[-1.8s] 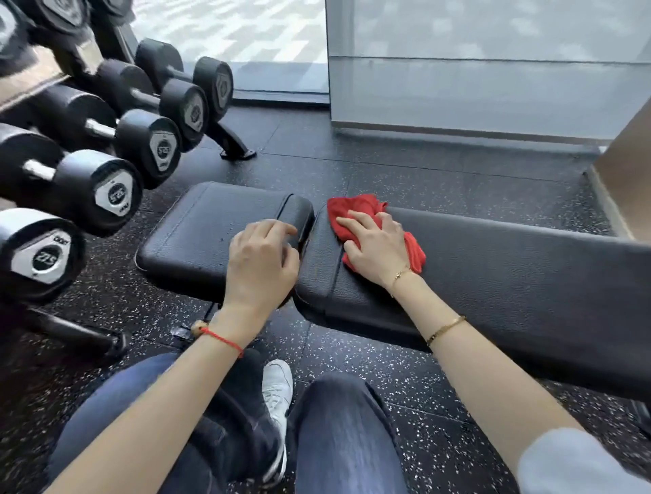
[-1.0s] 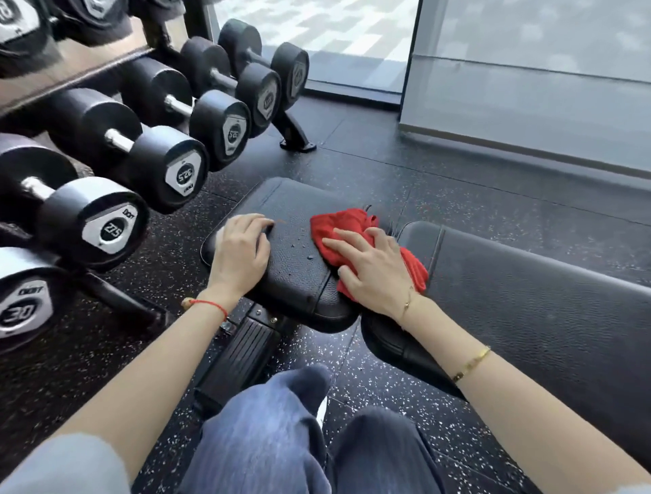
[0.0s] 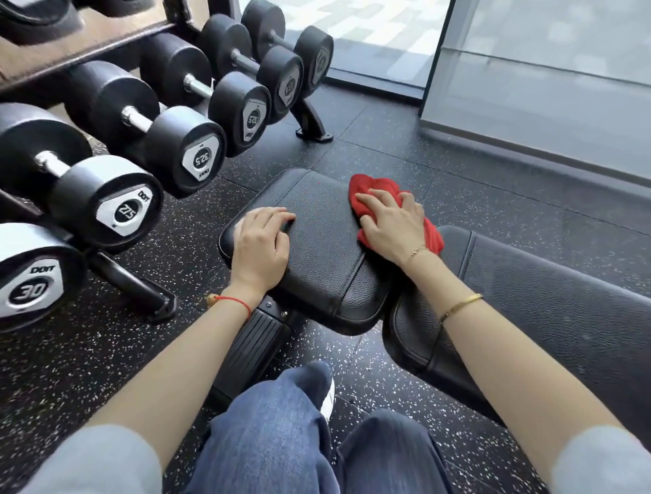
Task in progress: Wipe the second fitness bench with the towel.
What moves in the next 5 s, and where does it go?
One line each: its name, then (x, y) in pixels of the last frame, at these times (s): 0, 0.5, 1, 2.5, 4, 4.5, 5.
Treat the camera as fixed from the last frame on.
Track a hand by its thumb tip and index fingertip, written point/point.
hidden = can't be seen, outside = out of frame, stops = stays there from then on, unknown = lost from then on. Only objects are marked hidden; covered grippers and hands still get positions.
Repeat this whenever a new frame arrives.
red towel: (392, 214) (414, 256) (459, 303) (605, 328) (372, 249) (332, 251) (337, 220)
left hand: (279, 233)/(292, 219) (284, 232)/(292, 220) (380, 263)/(380, 249) (379, 272)/(382, 253) (246, 273)/(258, 246) (238, 291)/(250, 252) (235, 288)/(248, 253)
right hand: (364, 216)/(359, 194) (389, 268)/(376, 237) (429, 315)/(413, 279) (560, 315)/(566, 285) (347, 258)/(333, 234) (308, 268)/(289, 244) (310, 228)/(300, 207)

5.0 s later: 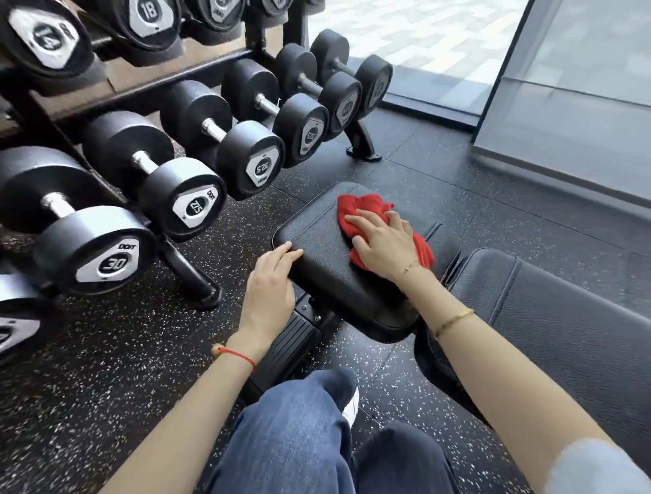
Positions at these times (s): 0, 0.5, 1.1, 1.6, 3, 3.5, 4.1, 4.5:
red towel: (380, 231) (379, 215) (403, 218) (433, 264) (377, 207) (472, 259) (521, 319) (586, 352)
left hand: (281, 282)/(296, 252) (305, 268)/(296, 254) (327, 253)/(316, 237) (326, 252)/(316, 238) (342, 241)/(343, 223) (343, 240)/(346, 224) (445, 271)/(456, 259) (493, 302)/(506, 286)
right hand: (354, 236)/(347, 216) (356, 223)/(347, 204) (376, 220)/(372, 202) (403, 271)/(399, 242) (357, 215)/(346, 198) (441, 261)/(443, 231) (487, 318)/(486, 284) (542, 346)/(546, 312)

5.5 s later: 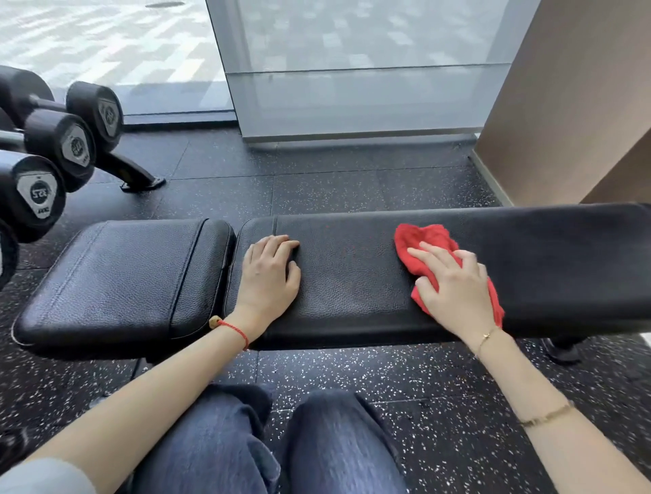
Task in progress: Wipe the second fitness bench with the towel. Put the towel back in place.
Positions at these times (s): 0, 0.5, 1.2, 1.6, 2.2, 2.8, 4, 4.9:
red towel: (446, 275) (407, 269) (444, 262) (461, 244) (375, 261) (372, 255) hidden hidden
right hand: (422, 277)/(413, 252) (386, 281)/(374, 255) (419, 271)/(409, 246) (435, 242)/(430, 223) (377, 244)/(386, 217) (361, 253)/(378, 240) unknown

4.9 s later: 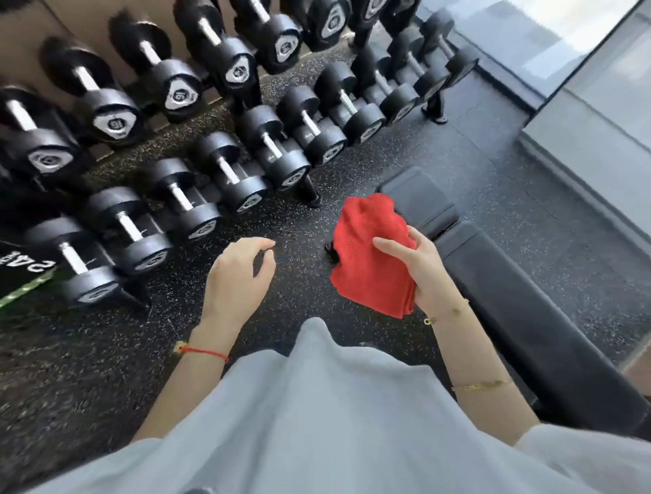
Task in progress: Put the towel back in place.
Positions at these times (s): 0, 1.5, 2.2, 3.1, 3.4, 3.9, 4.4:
red towel: (372, 256) outside outside outside outside outside outside
left hand: (266, 254)/(272, 245) outside outside outside outside outside outside
right hand: (371, 243)/(378, 230) outside outside outside outside outside outside

